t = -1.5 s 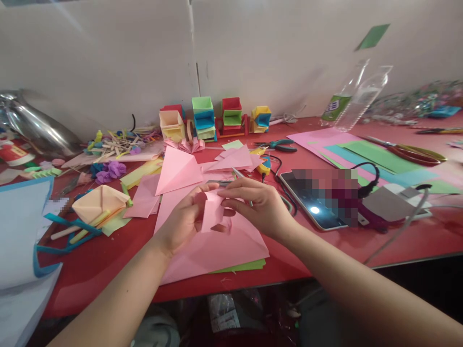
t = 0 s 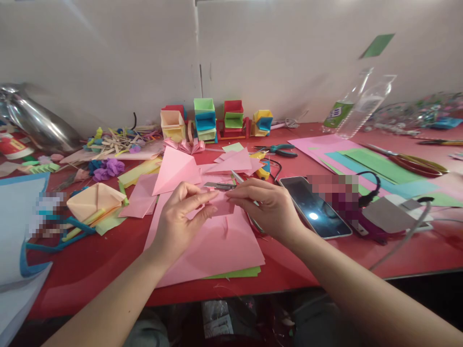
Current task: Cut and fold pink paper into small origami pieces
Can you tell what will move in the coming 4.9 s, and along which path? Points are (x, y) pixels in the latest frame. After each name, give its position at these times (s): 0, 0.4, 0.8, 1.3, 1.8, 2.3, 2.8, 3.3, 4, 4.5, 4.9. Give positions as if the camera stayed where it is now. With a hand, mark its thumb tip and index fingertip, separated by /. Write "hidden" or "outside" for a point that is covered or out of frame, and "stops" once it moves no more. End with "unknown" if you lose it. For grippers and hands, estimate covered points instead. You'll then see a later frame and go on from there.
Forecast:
left hand: (214, 206)/(223, 191) (213, 207)/(221, 185) (210, 207)/(220, 187) (211, 206)/(223, 198) (213, 207)/(218, 195) (216, 207)/(216, 194) (217, 209)/(221, 195) (214, 207)/(215, 204) (212, 207)/(214, 204) (219, 212)/(221, 201) (214, 207)/(221, 204)
right hand: (235, 196)/(223, 198) (237, 194)/(225, 195) (232, 199)/(220, 196) (234, 195)/(227, 195) (232, 197)/(226, 200) (236, 194)/(228, 201) (235, 194)/(228, 200) (230, 199)/(226, 201) (230, 200)/(232, 203) (237, 196)/(231, 201) (236, 197)/(232, 206)

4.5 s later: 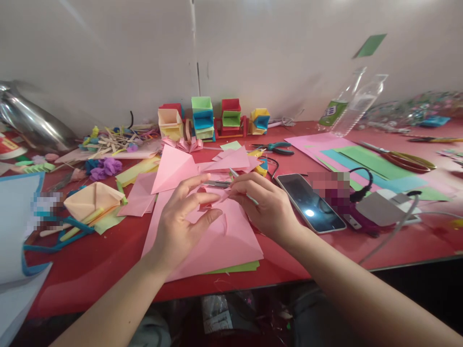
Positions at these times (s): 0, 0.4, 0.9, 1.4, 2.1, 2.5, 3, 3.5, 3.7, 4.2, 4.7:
left hand: (219, 208)/(221, 197) (214, 204)/(221, 200) (213, 212)/(199, 183) (212, 203)/(209, 203) (213, 201)/(212, 186) (218, 206)/(216, 188) (213, 200)/(215, 196) (210, 200)/(210, 197) (218, 206)/(223, 200) (214, 202)/(219, 201) (215, 203)/(216, 204)
right hand: (236, 193)/(230, 198) (235, 194)/(231, 202) (235, 193)/(237, 195) (231, 195)/(228, 196) (228, 194)/(226, 198) (229, 194)/(227, 197) (226, 197)/(226, 196) stops

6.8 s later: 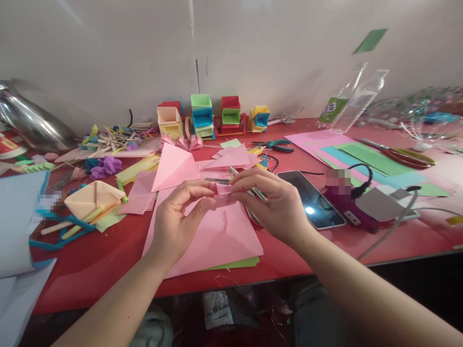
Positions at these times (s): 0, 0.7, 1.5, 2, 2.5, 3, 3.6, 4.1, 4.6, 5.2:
small folded pink paper: (222, 196) (218, 205) (217, 207) (220, 204) (221, 204) (221, 204) (220, 202) (221, 201) (222, 207) (221, 212)
left hand: (212, 197)/(214, 197) (213, 199)/(218, 200) (215, 201)/(221, 199) (212, 197)/(203, 194) (209, 199)/(212, 175) (204, 204)/(227, 192) (204, 200)/(221, 193) (204, 199)/(217, 194) (217, 203)/(215, 204) (222, 205)/(225, 202)
right hand: (234, 192)/(230, 195) (226, 203)/(226, 201) (226, 202)/(220, 205) (228, 197)/(227, 194) (231, 195)/(231, 200) (234, 192)/(228, 197) (233, 191)/(232, 197) (232, 192)/(234, 193) (230, 195)/(234, 201) (229, 201)/(232, 206)

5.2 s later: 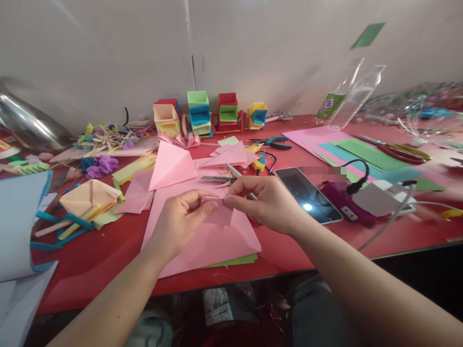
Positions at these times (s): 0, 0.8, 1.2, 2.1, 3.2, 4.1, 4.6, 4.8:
small folded pink paper: (218, 209) (218, 211) (217, 199) (211, 200) (216, 197) (217, 204) (215, 210) (215, 209)
left hand: (219, 203)/(222, 199) (216, 199)/(217, 198) (218, 198)/(219, 202) (208, 189)/(209, 197) (214, 197)/(210, 209) (214, 197)/(217, 208) (213, 195)/(224, 201) (211, 193)/(223, 198)
right hand: (226, 198)/(229, 204) (224, 196)/(227, 205) (229, 186)/(233, 197) (229, 199)/(232, 206) (225, 191)/(228, 195) (223, 195)/(231, 202) (220, 197)/(222, 203) (220, 199)/(225, 205)

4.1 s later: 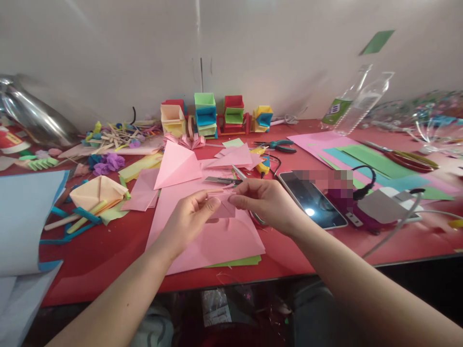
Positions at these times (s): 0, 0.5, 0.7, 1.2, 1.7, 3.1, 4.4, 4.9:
small folded pink paper: (222, 205) (220, 211) (220, 210) (216, 212) (213, 212) (209, 154) (202, 129) (202, 129)
diagonally creased pink paper sheet: (177, 165) (177, 165) (177, 165) (177, 165) (177, 165) (177, 165) (181, 156) (181, 141)
left hand: (220, 197)/(223, 209) (220, 196)/(230, 203) (218, 193)/(229, 199) (221, 195)/(220, 198) (216, 193)/(214, 195) (207, 148)/(210, 155) (180, 146)/(179, 146) (165, 145)/(163, 143)
right hand: (229, 196)/(236, 203) (226, 198)/(228, 204) (227, 199)/(231, 206) (220, 204)/(226, 214) (223, 208)/(223, 213) (214, 144)/(208, 145) (211, 126)/(213, 124) (195, 130)/(196, 129)

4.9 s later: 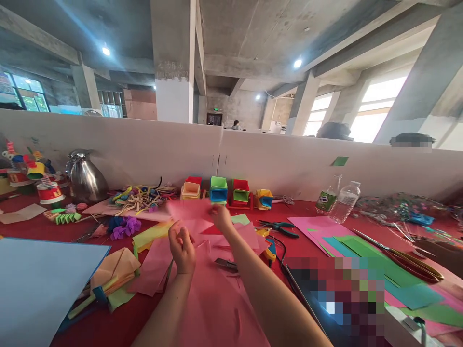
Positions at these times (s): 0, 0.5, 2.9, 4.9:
diagonally creased pink paper sheet: (192, 215) (218, 228) (211, 251) (221, 239)
left hand: (184, 226)/(181, 221) (209, 231)/(205, 226) (198, 238)/(203, 241) (213, 244)/(205, 254)
right hand: (207, 209)/(207, 206) (232, 233)/(235, 236) (237, 259)/(223, 256) (243, 234)/(245, 239)

